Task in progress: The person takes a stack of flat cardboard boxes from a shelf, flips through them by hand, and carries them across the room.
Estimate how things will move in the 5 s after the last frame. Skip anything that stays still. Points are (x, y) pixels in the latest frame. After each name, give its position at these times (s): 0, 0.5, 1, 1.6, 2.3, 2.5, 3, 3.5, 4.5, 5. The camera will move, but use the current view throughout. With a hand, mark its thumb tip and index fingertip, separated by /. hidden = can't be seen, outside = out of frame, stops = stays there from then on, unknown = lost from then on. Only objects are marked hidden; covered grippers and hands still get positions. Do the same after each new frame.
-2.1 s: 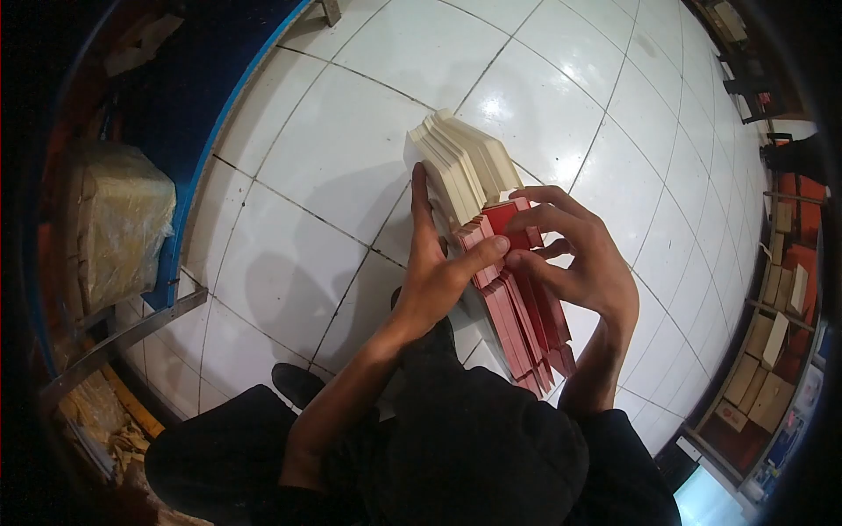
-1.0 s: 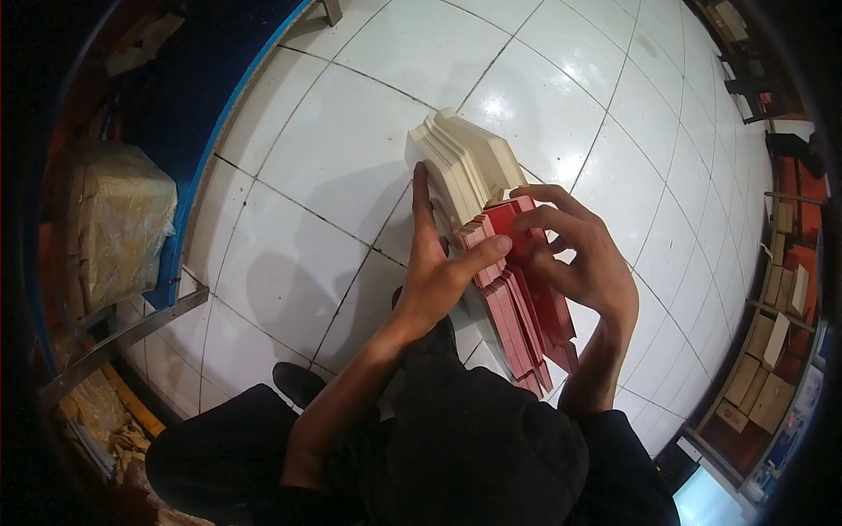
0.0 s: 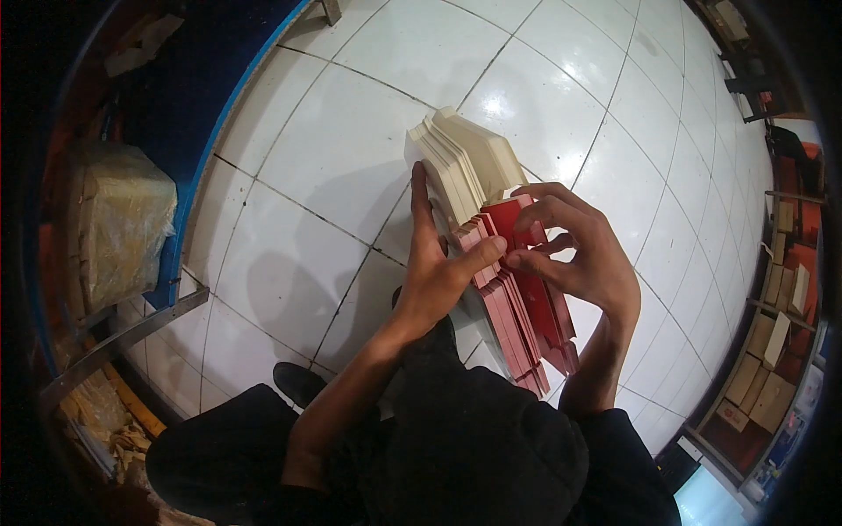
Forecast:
right hand: (508, 259)/(516, 223) (513, 259)/(516, 220) (517, 256)/(518, 221) (533, 249)/(518, 228) (514, 258)/(520, 219) (513, 259)/(520, 219) (515, 258)/(522, 222) (523, 255)/(520, 228) (520, 265)/(511, 235) (517, 259)/(512, 236)

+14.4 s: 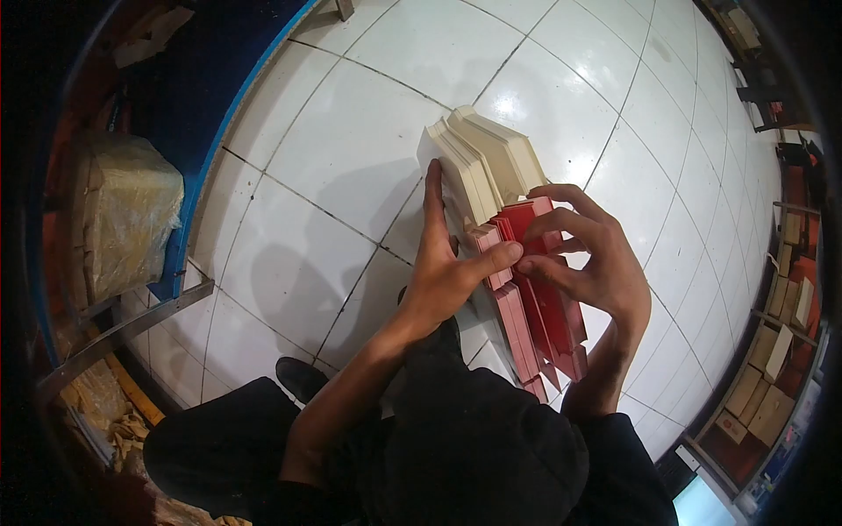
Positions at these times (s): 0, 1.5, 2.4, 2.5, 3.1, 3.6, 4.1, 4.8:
stack of flat red and cream cardboard boxes: (504, 237) (487, 240) stops
batch of flat red and cream cardboard boxes: hidden (535, 226) (541, 205) stops
left hand: (517, 247)/(437, 165) (519, 248)/(438, 166) (512, 253)/(429, 176) (511, 253)/(430, 176) (495, 249)/(427, 174) stops
right hand: (526, 261)/(527, 231) (538, 259)/(532, 228) (574, 189)/(577, 172) (556, 203)/(556, 184) (493, 275)/(494, 233) (503, 263)/(502, 237) stops

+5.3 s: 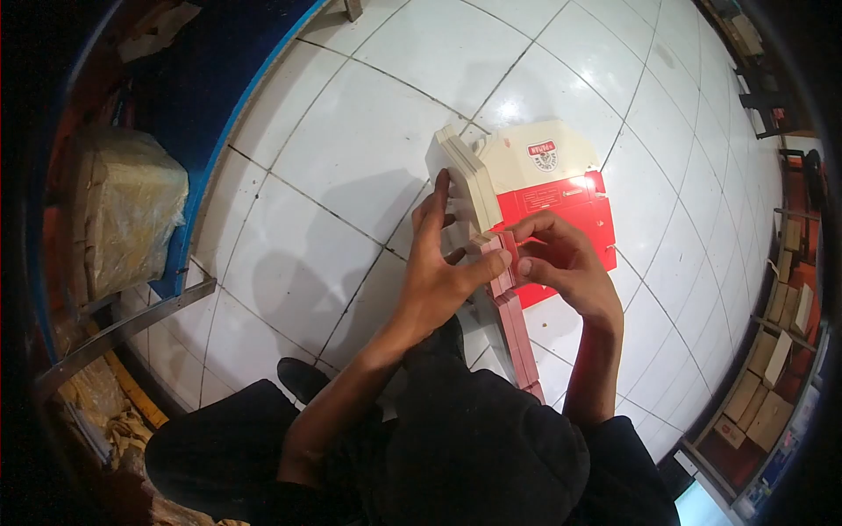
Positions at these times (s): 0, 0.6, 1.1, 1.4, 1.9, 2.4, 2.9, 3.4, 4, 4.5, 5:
right hand: (513, 264)/(512, 239) (522, 260)/(523, 237) (513, 272)/(525, 254) (516, 268)/(525, 253) (518, 275)/(524, 255) (520, 270)/(527, 254) stops

